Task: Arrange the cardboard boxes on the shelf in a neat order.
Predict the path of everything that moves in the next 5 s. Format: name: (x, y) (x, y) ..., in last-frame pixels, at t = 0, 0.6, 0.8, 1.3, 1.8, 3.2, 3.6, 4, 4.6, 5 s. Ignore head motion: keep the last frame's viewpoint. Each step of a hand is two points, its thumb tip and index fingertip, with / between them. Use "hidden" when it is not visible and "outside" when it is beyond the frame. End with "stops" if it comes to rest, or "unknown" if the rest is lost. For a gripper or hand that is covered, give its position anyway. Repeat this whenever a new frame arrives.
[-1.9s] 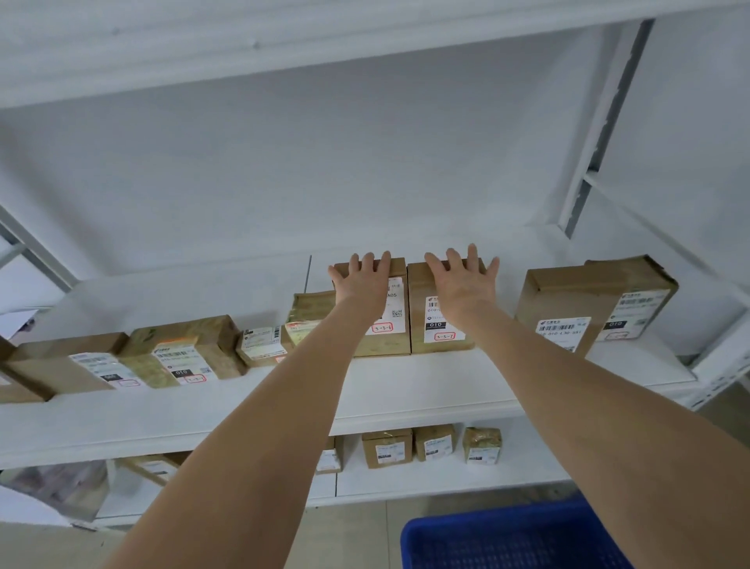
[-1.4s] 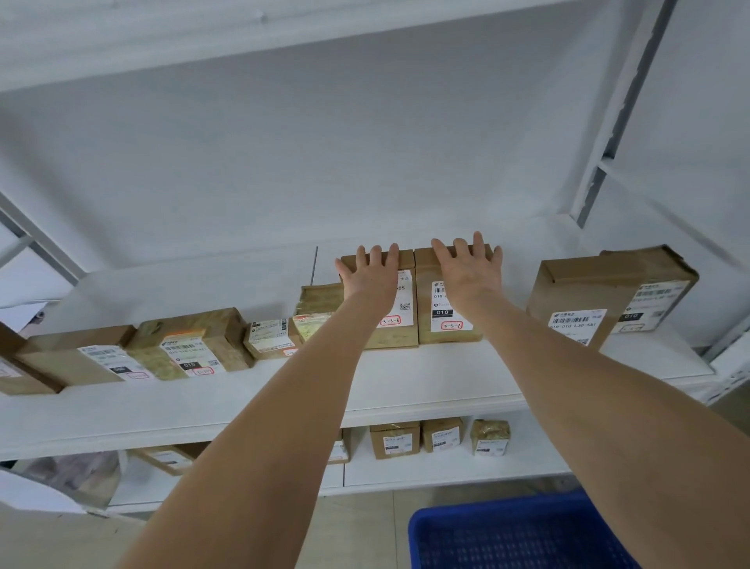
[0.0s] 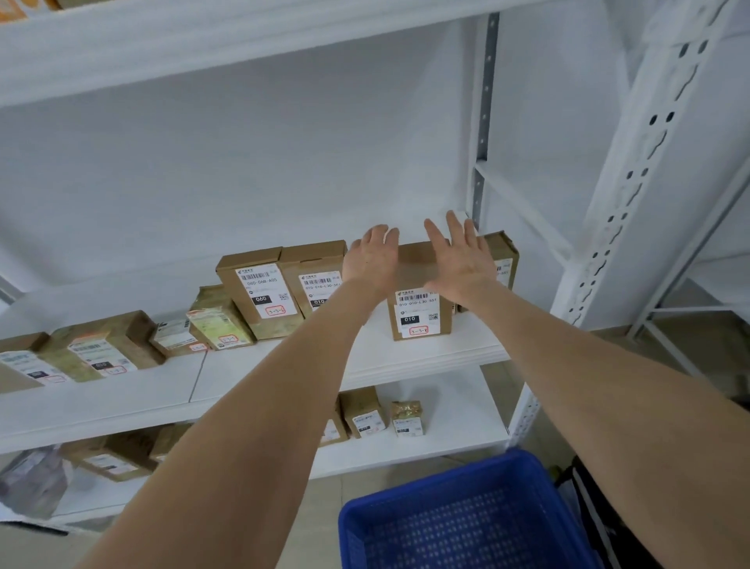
tall flat brown cardboard box: (420, 293) (395, 282) (386, 280) (390, 280) (391, 278) (385, 271) (385, 272) (385, 272) (380, 268) (380, 268)
small box with barcode and red-striped label: hidden hidden (421, 278) (421, 278) (425, 269) (428, 277) (429, 279) (430, 276) (436, 281) (439, 279)
left hand: (380, 264)/(392, 221) (341, 271)/(341, 245) (359, 261)/(362, 218) (372, 258)/(393, 224) (374, 253)/(391, 224) (372, 245)/(389, 215) (368, 245)/(383, 222) (369, 243)/(382, 219) (412, 246)/(427, 214) (431, 273)/(445, 258)
right hand: (428, 282)/(432, 215) (421, 263)/(404, 232) (413, 264)/(394, 224) (466, 290)/(462, 252) (440, 281)/(431, 248) (441, 280)/(431, 252) (442, 278)/(432, 254) (441, 282)/(432, 250) (463, 277)/(464, 231) (503, 287)/(505, 237)

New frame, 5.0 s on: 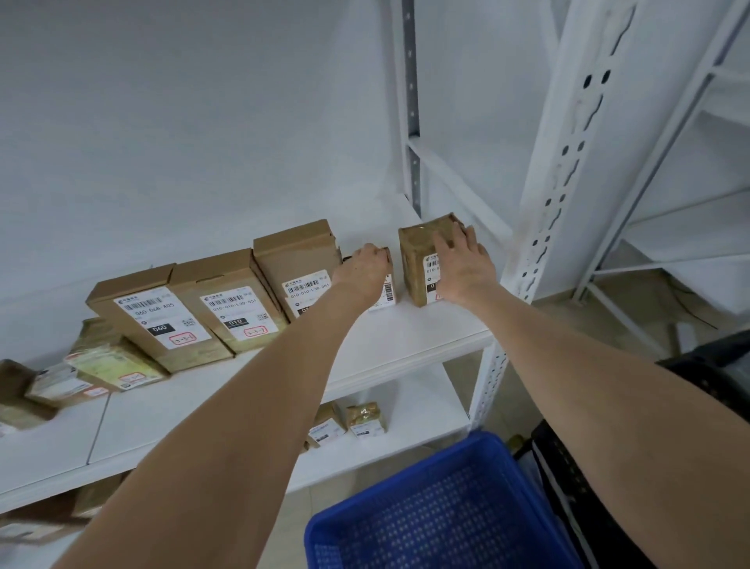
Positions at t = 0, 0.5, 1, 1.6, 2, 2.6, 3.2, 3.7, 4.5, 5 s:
worn taped box with 010 label: (432, 259) (432, 259) (417, 258) (418, 257) (421, 258) (426, 263) (426, 263) (426, 263) hidden hidden
left hand: (362, 276)/(377, 256) (349, 261)/(360, 255) (354, 279)/(363, 274) (356, 287)/(367, 267) (351, 307)/(364, 279) (274, 416)/(274, 371) outside outside outside/(4, 542) (25, 499)/outside
right hand: (444, 283)/(441, 226) (430, 280)/(429, 229) (414, 288)/(413, 229) (412, 288)/(413, 228) (405, 293)/(407, 240) (359, 386)/(338, 322) outside/(118, 546) outside (65, 553)/(55, 503) (106, 513)/(87, 482)

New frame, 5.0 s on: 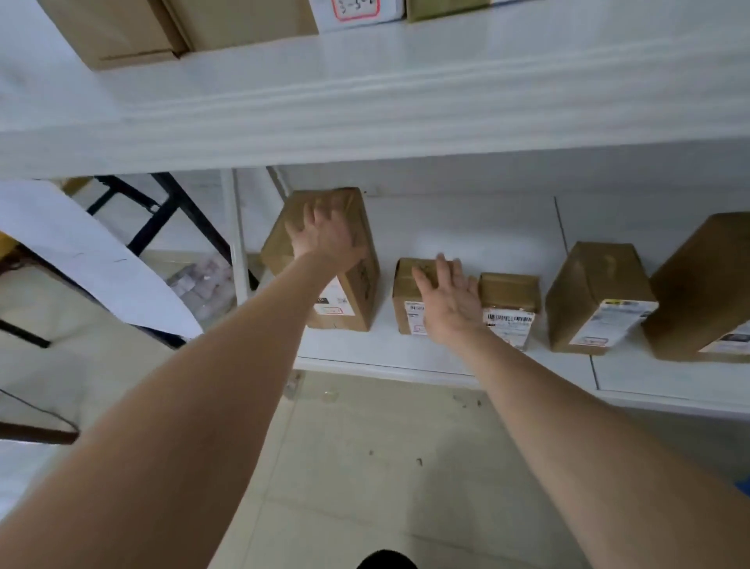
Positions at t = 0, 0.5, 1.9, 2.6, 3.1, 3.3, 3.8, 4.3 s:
small squarish cardboard box: (420, 296) (406, 290) (401, 292) stops
smallest cardboard box with large barcode label: (510, 309) (510, 309) (510, 309) (465, 302) (465, 306) (466, 300) stops
narrow upright box with yellow-marked label: (600, 298) (600, 298) (600, 298) (538, 291) (521, 297) (539, 292) stops
large box with glossy taped top: (707, 291) (707, 291) (707, 291) (707, 291) (707, 291) (707, 291) (734, 292) (689, 283)
left hand: (359, 246)/(329, 204) (359, 246)/(337, 218) (435, 306)/(426, 269) (466, 298)/(461, 282) (473, 284)/(469, 259) (549, 259)/(557, 222) outside outside
right hand: (436, 315)/(419, 262) (428, 308)/(402, 262) (468, 309)/(483, 248) (518, 285)/(539, 244) (493, 288)/(524, 239) (572, 267)/(587, 225) outside outside

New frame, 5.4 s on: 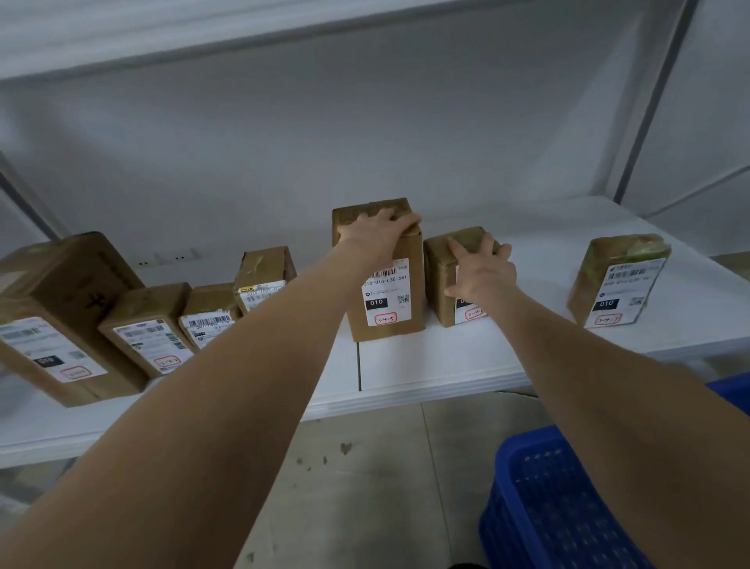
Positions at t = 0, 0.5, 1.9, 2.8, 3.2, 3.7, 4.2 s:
large box with glossy taped top: (380, 270) (349, 280) (327, 271) stops
medium brown box with 010 label: (461, 277) (425, 285) (424, 302) (441, 284) (441, 284) (430, 289) (418, 286)
small tape-wrapped box with 010 label: (618, 282) (618, 282) (618, 282) (599, 286) (531, 282) (456, 280) (457, 279)
left hand: (385, 263)/(414, 215) (354, 263)/(384, 221) (433, 265)/(445, 229) (579, 259)/(594, 232) (468, 238)/(481, 219) (422, 271)/(419, 265) (408, 263)/(414, 261)
right hand: (446, 289)/(451, 236) (421, 291)/(416, 252) (466, 284)/(472, 222) (620, 288)/(645, 220) (540, 275)/(555, 231) (461, 281)/(475, 224) (466, 272)/(467, 229)

